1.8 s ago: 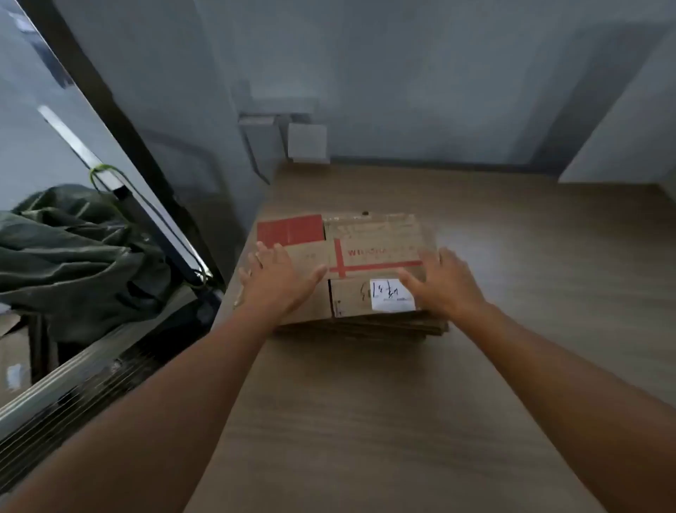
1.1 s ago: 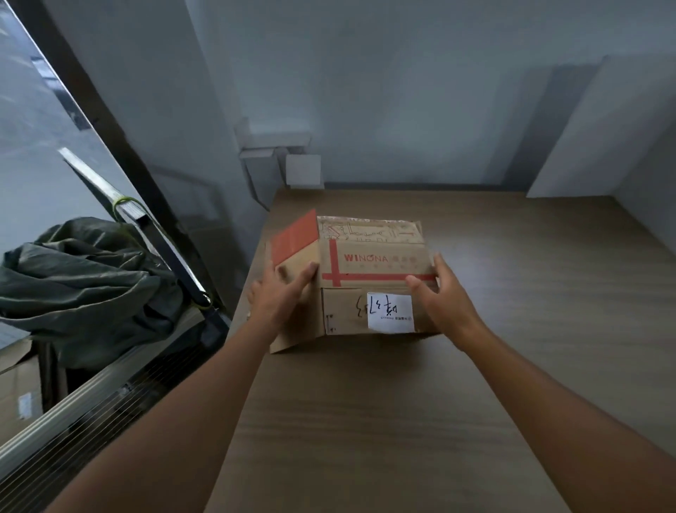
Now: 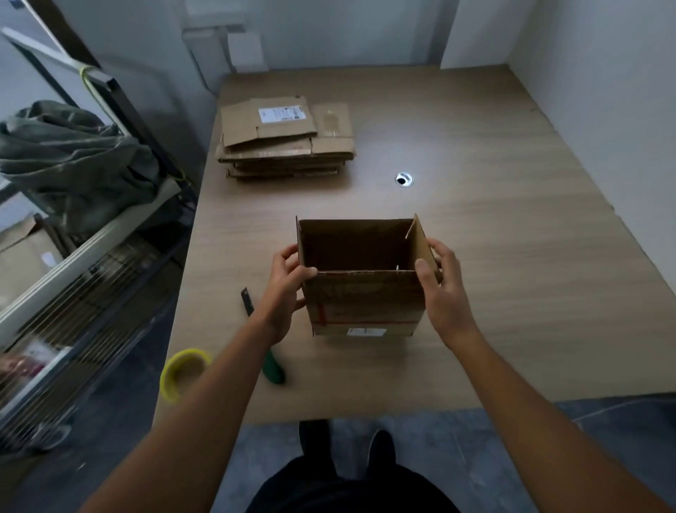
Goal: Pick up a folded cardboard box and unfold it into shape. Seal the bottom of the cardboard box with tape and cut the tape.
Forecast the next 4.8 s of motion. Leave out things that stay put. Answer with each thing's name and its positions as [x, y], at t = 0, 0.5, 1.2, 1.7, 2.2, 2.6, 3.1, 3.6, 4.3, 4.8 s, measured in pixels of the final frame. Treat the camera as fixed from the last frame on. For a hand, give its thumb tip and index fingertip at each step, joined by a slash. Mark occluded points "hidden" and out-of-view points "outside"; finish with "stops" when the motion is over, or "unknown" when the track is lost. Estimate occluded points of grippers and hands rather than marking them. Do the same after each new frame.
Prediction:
cardboard box with red print: [362, 277] [369, 290] [369, 281] [367, 287] [368, 298] [363, 296] [373, 305] [368, 306] stops
yellow tape roll: [187, 376] [187, 376] [187, 376] [187, 376] [187, 376] [187, 376] [187, 376] [187, 376] [185, 378] [213, 337]
left hand: [320, 272]/[304, 246] [332, 317]/[323, 256] [350, 264]/[334, 226] [329, 264]/[335, 258] [324, 268]/[324, 266] [331, 291]/[337, 290] [335, 304]/[347, 303] [330, 290]/[311, 272] [208, 390]/[189, 378] [232, 352]/[230, 348]
right hand: [421, 261]/[423, 239] [421, 312]/[428, 258] [401, 311]/[398, 269] [397, 282]/[416, 249] [397, 277]/[413, 251] [405, 274]/[410, 262] [413, 286]/[408, 280] [403, 291]/[418, 253] [343, 314]/[346, 278] [343, 316]/[349, 277]

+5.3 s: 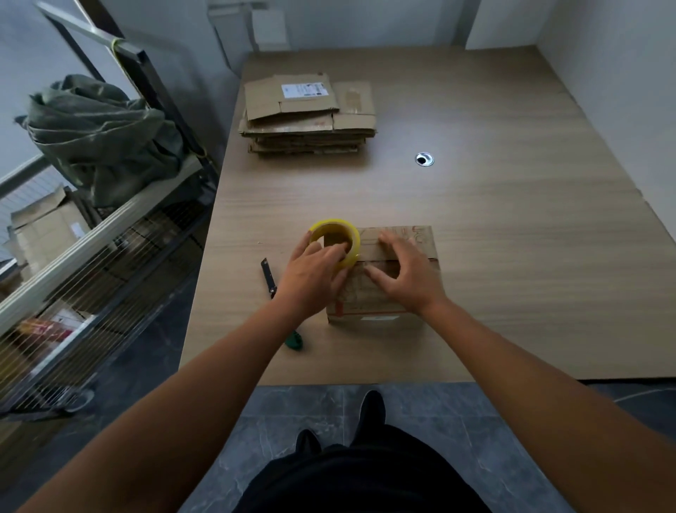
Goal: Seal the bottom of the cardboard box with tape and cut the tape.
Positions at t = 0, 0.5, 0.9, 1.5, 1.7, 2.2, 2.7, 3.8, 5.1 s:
yellow tape roll: [334, 244] [339, 243] [342, 245] [350, 250] [349, 251] [349, 250] [348, 249] [297, 268] [302, 269]
green-handled utility knife: [280, 305] [280, 305] [280, 305] [280, 305] [280, 305] [280, 305] [280, 305] [280, 305] [329, 366]
left hand: [348, 262]/[346, 252] [355, 265]/[348, 251] [359, 272]/[341, 260] [371, 273]/[355, 255] [372, 274]/[356, 255] [372, 276]/[359, 255] [363, 278]/[362, 253] [331, 257]/[321, 241] [333, 256]/[343, 228]
right hand: [367, 265]/[379, 234] [376, 254]/[376, 251] [401, 245]/[402, 253] [444, 242]/[448, 253] [444, 252]/[451, 258] [447, 247]/[436, 240] [404, 246]/[403, 226] [371, 252]/[382, 221] [333, 377]/[340, 374]

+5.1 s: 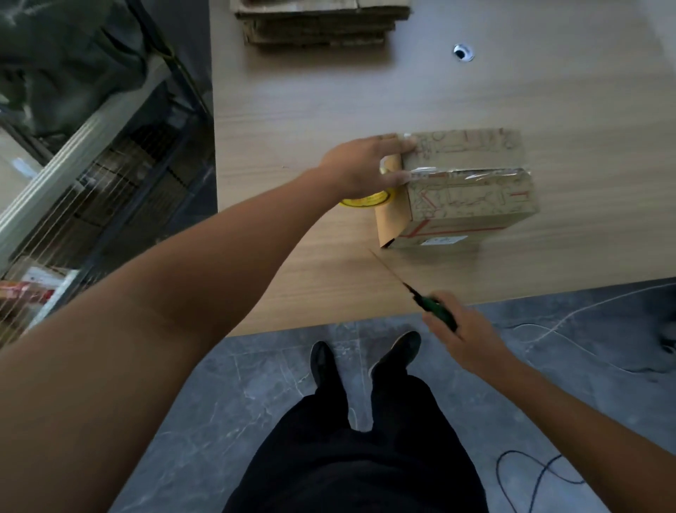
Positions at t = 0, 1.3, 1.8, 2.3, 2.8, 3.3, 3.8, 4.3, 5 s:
cardboard box with red print: [456, 188] [454, 176] [457, 180] [414, 193] [404, 202] stops
yellow tape roll: [365, 193] [348, 186] [355, 200] [368, 313] [415, 356] [445, 309] [397, 209] [328, 154] [339, 160]
green-handled utility knife: [420, 298] [407, 205] [443, 167] [421, 220] [531, 270] [503, 217] [517, 117] [475, 109] [427, 88]
left hand: [408, 174]/[412, 138] [367, 185]/[362, 187] [366, 192]/[377, 196] [377, 297]/[389, 295] [421, 336]/[432, 317] [449, 288]/[482, 245] [399, 172]/[404, 162] [369, 130]/[345, 123] [368, 140]/[342, 148]
right hand: [422, 309]/[426, 305] [411, 216]/[427, 215] [405, 197]/[442, 204] [414, 257]/[434, 220] [497, 292]/[486, 282] [479, 250]/[463, 236] [482, 139]/[479, 157] [451, 126]/[454, 143] [419, 105]/[422, 124]

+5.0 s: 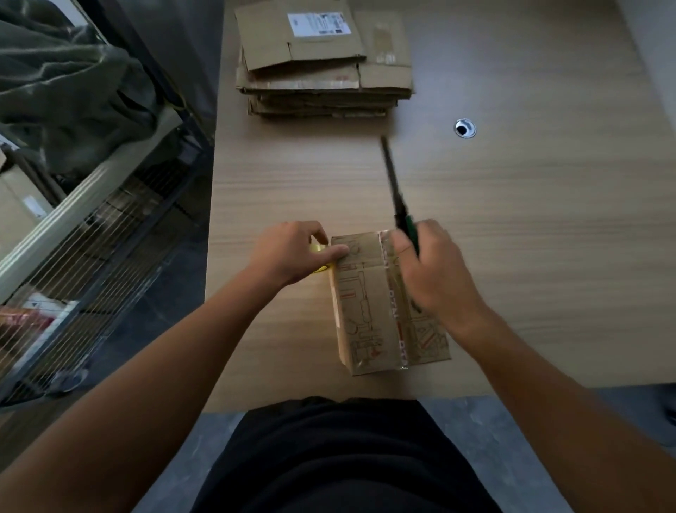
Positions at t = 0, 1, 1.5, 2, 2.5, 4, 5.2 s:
yellow tape roll: [320, 259] [277, 285] [380, 409] [423, 476] [351, 452] [313, 370] [191, 388]
green-handled utility knife: [404, 219] [342, 283] [432, 346] [485, 380] [435, 394] [408, 336] [319, 413]
left hand: [348, 247]/[326, 243] [287, 256]/[289, 261] [396, 377]/[413, 372] [432, 468]/[418, 421] [364, 431]/[369, 406] [354, 346]/[335, 333] [242, 371]/[241, 362]
right hand: [396, 230]/[399, 243] [331, 282]/[346, 295] [403, 384]/[407, 380] [460, 411]/[449, 416] [404, 418]/[404, 436] [402, 349]/[405, 343] [319, 441]/[339, 417]

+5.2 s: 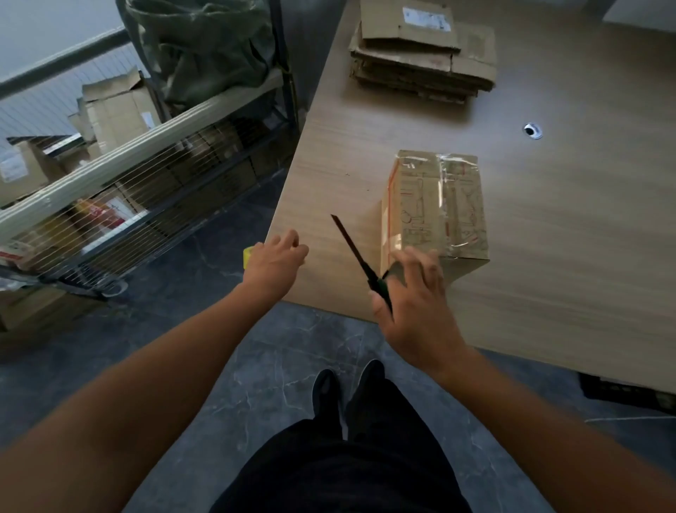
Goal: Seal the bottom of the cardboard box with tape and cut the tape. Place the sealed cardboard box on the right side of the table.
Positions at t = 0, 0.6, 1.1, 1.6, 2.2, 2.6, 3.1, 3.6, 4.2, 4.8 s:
cardboard box with red print: [435, 215] [435, 215] [435, 215] [445, 210] [445, 211] [449, 211] [464, 213] [611, 211] [504, 236] [499, 246]
yellow tape roll: [257, 259] [287, 261] stops
green-handled utility knife: [374, 280] [341, 254] stops
left hand: [302, 257]/[302, 253] [301, 289]/[315, 259] [352, 214]/[342, 190] [438, 159]/[426, 136] [427, 138]/[393, 134] [429, 218]/[403, 198] [425, 205]/[437, 196] [487, 185]/[499, 205] [456, 235]/[439, 224] [471, 299]/[440, 223]
right hand: [374, 292]/[389, 292] [348, 273]/[358, 250] [392, 219]/[397, 192] [449, 164]/[455, 144] [450, 151]/[450, 145] [467, 227]/[493, 203] [491, 213]/[491, 204] outside/[629, 204] [524, 243]/[533, 236] [515, 252]/[528, 208]

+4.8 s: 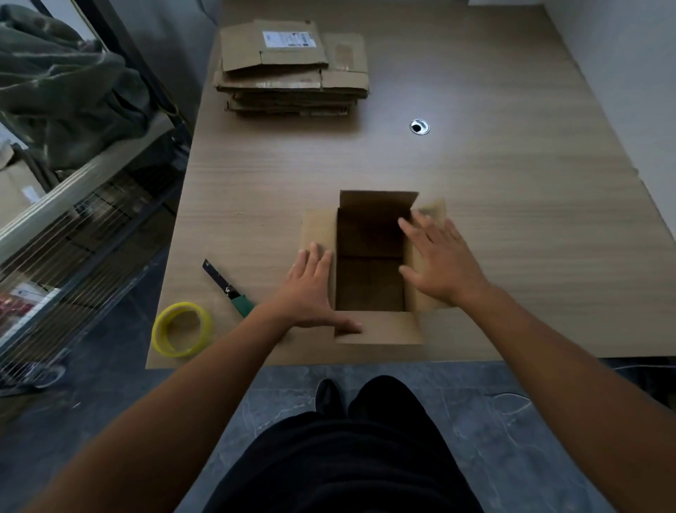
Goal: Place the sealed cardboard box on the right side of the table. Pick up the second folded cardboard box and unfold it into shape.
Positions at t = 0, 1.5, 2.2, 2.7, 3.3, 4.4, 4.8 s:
cardboard box with red print: [374, 267] [479, 176] [584, 66] stops
small cardboard box with white shipping label: [272, 46] [272, 46] [272, 46] [272, 46] [275, 59] [380, 235] [379, 232]
left hand: [362, 326]/[327, 249] [446, 192]/[437, 193] [568, 76]/[551, 78] [471, 45]/[456, 30] [254, 41]/[220, 53] [363, 221]/[362, 196] [360, 209]/[368, 206]
right hand: [401, 264]/[403, 217] [537, 222]/[560, 190] [629, 86]/[638, 69] [507, 38]/[510, 24] [295, 42]/[309, 31] [434, 234]/[439, 187] [463, 179]/[428, 199]

